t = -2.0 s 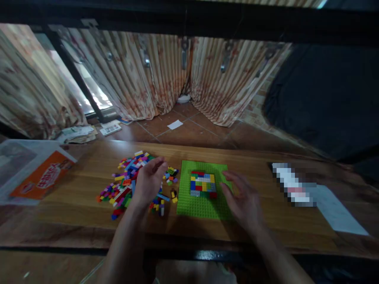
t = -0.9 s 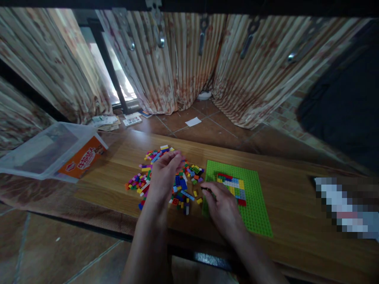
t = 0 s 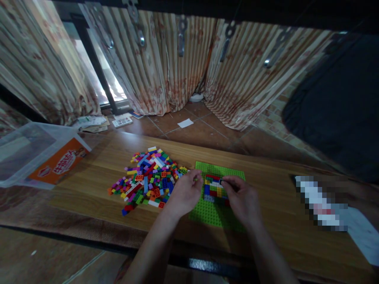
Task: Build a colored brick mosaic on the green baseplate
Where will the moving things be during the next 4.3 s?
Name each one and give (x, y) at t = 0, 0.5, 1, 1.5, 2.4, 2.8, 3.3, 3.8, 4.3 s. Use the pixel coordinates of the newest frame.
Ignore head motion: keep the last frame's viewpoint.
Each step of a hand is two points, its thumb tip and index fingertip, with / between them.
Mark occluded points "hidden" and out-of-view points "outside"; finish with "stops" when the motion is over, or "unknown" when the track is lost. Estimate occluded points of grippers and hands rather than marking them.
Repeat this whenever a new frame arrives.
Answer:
red brick: hidden hidden hidden hidden (146, 201) (148, 202) (191, 190) (197, 192) (203, 193)
small green brick: hidden hidden hidden hidden hidden (154, 206) (176, 195) (199, 183) (203, 187)
small dark brick: (221, 180) (191, 194) (186, 195) hidden hidden hidden hidden hidden hidden
left hand: (204, 178)/(207, 176) (181, 163)/(180, 159) (164, 159)/(162, 155) (85, 161)/(84, 157) (64, 170)/(58, 167) (68, 169)/(62, 164) (153, 159)/(155, 161) (199, 189)/(204, 181) (204, 192)/(209, 185)
right hand: (223, 182)/(221, 180) (194, 195)/(190, 193) (190, 197)/(186, 195) (177, 199)/(175, 196) (143, 206)/(138, 203) (141, 204)/(140, 203) (191, 193)/(191, 188) (200, 195)/(197, 191) (205, 191)/(200, 187)

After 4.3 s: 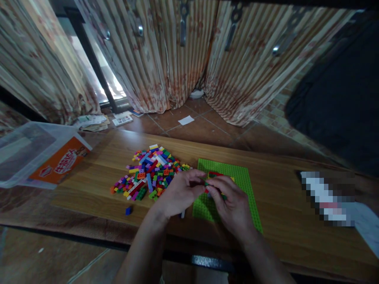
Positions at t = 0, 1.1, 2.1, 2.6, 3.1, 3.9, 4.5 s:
red brick: (207, 190) (181, 181) (183, 180) (186, 181) (186, 184) (186, 189) (186, 189)
small green brick: (207, 184) (220, 177) (218, 176) (219, 176) hidden hidden hidden
left hand: (209, 189)/(213, 182) (181, 180)/(186, 182) (181, 180)/(188, 180) (186, 180)/(193, 180) (187, 185)/(194, 181) (136, 195)/(138, 194) (143, 198)/(143, 190)
right hand: (210, 188)/(204, 184) (224, 176)/(220, 178) (220, 176)/(217, 178) (234, 170)/(231, 170) (227, 174)/(223, 173) (222, 178)/(220, 176) (233, 172)/(230, 171)

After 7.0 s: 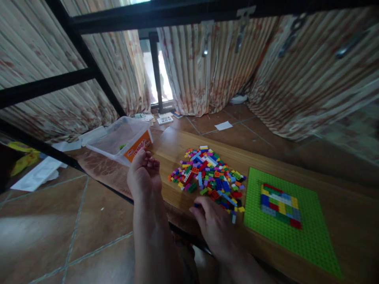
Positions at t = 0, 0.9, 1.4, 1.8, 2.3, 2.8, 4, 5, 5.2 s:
small blue brick: (195, 207) (301, 191) (297, 194) (284, 193) (283, 193) (284, 192) (281, 191) hidden hidden
left hand: (147, 151)/(146, 150) (269, 178)/(268, 177) (268, 186)/(269, 187) (274, 192)/(272, 190) (272, 192)/(270, 190) (272, 192)/(270, 189) (268, 191)/(266, 188) (227, 158)/(225, 157) (228, 159)/(226, 157)
right hand: (194, 207)/(193, 207) (303, 193)/(296, 187) (298, 196)/(296, 193) (283, 194)/(282, 191) (286, 194)/(282, 190) (285, 193)/(282, 188) (283, 189)/(281, 188) (241, 211)/(239, 204) (238, 210)/(234, 205)

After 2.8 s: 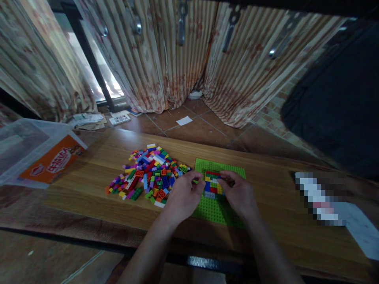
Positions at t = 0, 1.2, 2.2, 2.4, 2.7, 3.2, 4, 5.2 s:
narrow stack of white, purple and yellow bricks: (180, 213) (180, 213) (180, 213) (180, 213) (182, 209) (208, 181) (204, 184) (191, 178)
left hand: (205, 181)/(207, 179) (202, 181)/(204, 178) (161, 158)/(161, 156) (162, 158)/(161, 156) (165, 159)/(165, 158) (212, 187)/(212, 186) (204, 188)/(205, 179) (198, 183)/(203, 180)
right hand: (220, 178)/(219, 174) (219, 175)/(219, 174) (183, 207)/(182, 201) (181, 207)/(178, 203) (183, 202)/(180, 202) (212, 187)/(211, 182) (208, 184)/(204, 182) (221, 179)/(216, 181)

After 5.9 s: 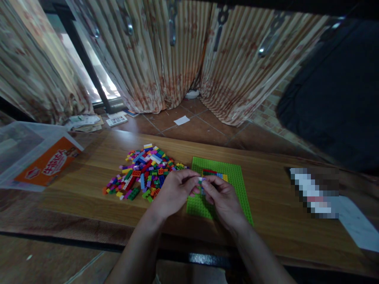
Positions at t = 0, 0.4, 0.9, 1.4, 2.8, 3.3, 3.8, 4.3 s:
left hand: (203, 179)/(204, 182) (201, 179)/(203, 181) (203, 180)/(206, 182) (209, 184)/(206, 187) (172, 189)/(175, 190) (169, 184)/(174, 186) (173, 180)/(177, 181) (178, 180)/(184, 179)
right hand: (203, 181)/(202, 182) (206, 181)/(204, 184) (209, 178)/(204, 180) (205, 181)/(205, 182) (190, 178)/(184, 172) (197, 178)/(192, 171) (200, 201)/(195, 204) (210, 207)/(204, 212)

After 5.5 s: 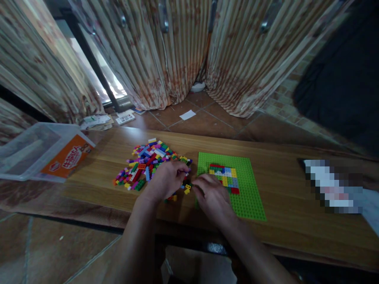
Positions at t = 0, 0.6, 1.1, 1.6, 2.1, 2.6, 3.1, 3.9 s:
small light blue brick: hidden (207, 176) (231, 168) (225, 168) (226, 168) (226, 169) (224, 169) hidden
left hand: (183, 173)/(191, 173) (181, 175)/(189, 175) (186, 173)/(191, 174) (186, 173)/(190, 172) (184, 172)/(189, 173) (184, 172)/(188, 172) (183, 172)/(188, 172) (162, 155)/(166, 155)
right hand: (195, 187)/(190, 187) (207, 179)/(204, 178) (234, 169)/(228, 167) (229, 169)/(222, 167) (230, 167)/(225, 165) (229, 168)/(224, 169) (228, 169)/(223, 171) (210, 176)/(205, 174)

